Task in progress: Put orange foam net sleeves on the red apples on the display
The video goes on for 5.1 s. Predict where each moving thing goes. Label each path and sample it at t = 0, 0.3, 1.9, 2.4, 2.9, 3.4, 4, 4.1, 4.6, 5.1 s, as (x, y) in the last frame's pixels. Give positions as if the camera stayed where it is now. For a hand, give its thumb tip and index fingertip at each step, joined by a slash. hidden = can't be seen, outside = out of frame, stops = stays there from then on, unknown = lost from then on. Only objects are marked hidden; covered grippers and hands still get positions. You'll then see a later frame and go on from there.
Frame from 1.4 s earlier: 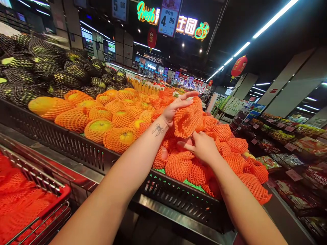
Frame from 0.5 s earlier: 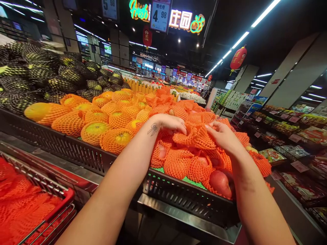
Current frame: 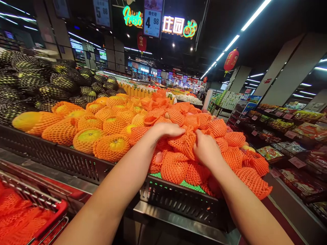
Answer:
orange foam net sleeve: (184, 143) (184, 143) (194, 125) (192, 129) (193, 124) (202, 120) (203, 117) (202, 118) (207, 117) (203, 118)
red apple: hidden hidden (194, 130) (191, 131) (192, 125) (204, 122) (201, 121) (200, 121) (208, 116) (199, 122)
left hand: (186, 135)/(180, 139) (182, 136)/(176, 137) (190, 111)/(193, 118) unknown
right hand: (194, 139)/(194, 137) (194, 137)/(194, 137) (217, 110)/(197, 117) (196, 126)/(196, 113) (193, 126)/(200, 113) (218, 114)/(201, 108) (205, 118)/(211, 108) (204, 120)/(214, 110) (210, 116)/(220, 110) (207, 120)/(216, 112)

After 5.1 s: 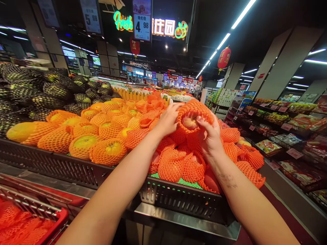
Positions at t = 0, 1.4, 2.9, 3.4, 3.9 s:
right hand: (197, 118)/(207, 109) (185, 124)/(203, 105) (237, 165)/(239, 156) (245, 140)/(248, 141) (236, 144)/(247, 142)

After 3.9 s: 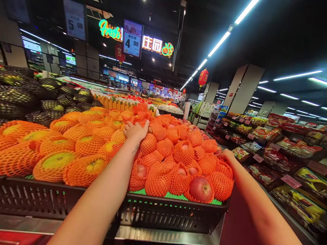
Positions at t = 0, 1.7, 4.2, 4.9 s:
orange foam net sleeve: hidden (164, 141) (173, 127) (179, 139)
right hand: (215, 153)/(223, 151) (175, 139)/(169, 141) (181, 135)/(181, 135) (187, 136)/(188, 127)

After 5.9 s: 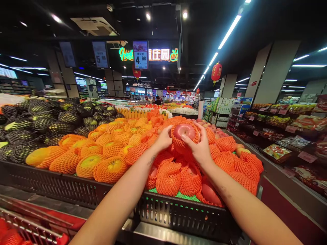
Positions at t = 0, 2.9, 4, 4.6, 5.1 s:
red apple: hidden hidden (221, 140) (235, 125) (181, 145)
left hand: (181, 138)/(178, 130) (158, 127)/(152, 132) (156, 126)/(150, 133) (150, 128)/(147, 129) (143, 119)/(148, 121)

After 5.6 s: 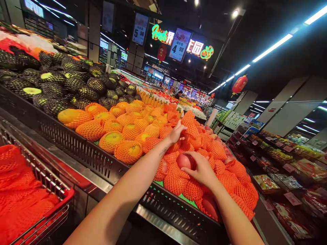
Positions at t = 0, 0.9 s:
right hand: (181, 168)/(183, 154) (211, 149)/(210, 148)

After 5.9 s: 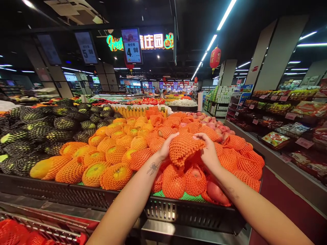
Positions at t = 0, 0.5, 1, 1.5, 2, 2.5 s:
red apple: hidden (187, 151) (190, 149) (228, 134) hidden hidden
orange foam net sleeve: (185, 148) (187, 147) (193, 143) (229, 133) (227, 136) (225, 139)
right hand: (194, 135)/(195, 137) (179, 155)/(187, 133) (189, 156)/(212, 119) (225, 127)/(226, 130) unknown

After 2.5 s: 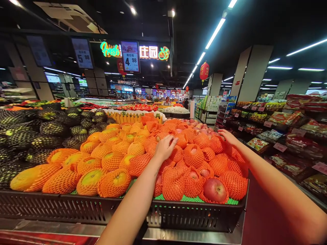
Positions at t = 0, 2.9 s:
left hand: (177, 138)/(174, 144) (124, 157)/(127, 153)
right hand: (215, 133)/(213, 134) (211, 210)/(207, 222)

